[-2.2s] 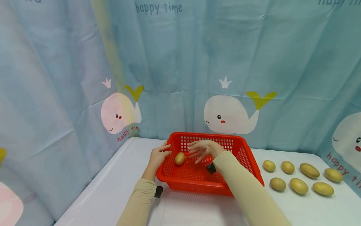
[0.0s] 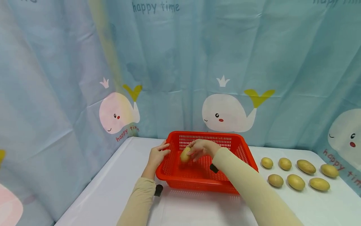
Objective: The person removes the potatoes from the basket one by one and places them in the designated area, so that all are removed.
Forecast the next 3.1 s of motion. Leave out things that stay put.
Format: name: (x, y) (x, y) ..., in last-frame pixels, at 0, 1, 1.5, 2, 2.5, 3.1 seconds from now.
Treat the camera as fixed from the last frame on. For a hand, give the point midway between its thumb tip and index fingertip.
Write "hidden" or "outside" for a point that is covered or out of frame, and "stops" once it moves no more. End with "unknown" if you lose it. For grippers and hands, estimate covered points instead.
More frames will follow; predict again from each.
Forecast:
yellow potato: (186, 154) (215, 139) (228, 142) (239, 146) (249, 148) (259, 152)
right hand: (183, 152) (213, 137) (227, 140) (238, 144) (248, 146) (260, 150)

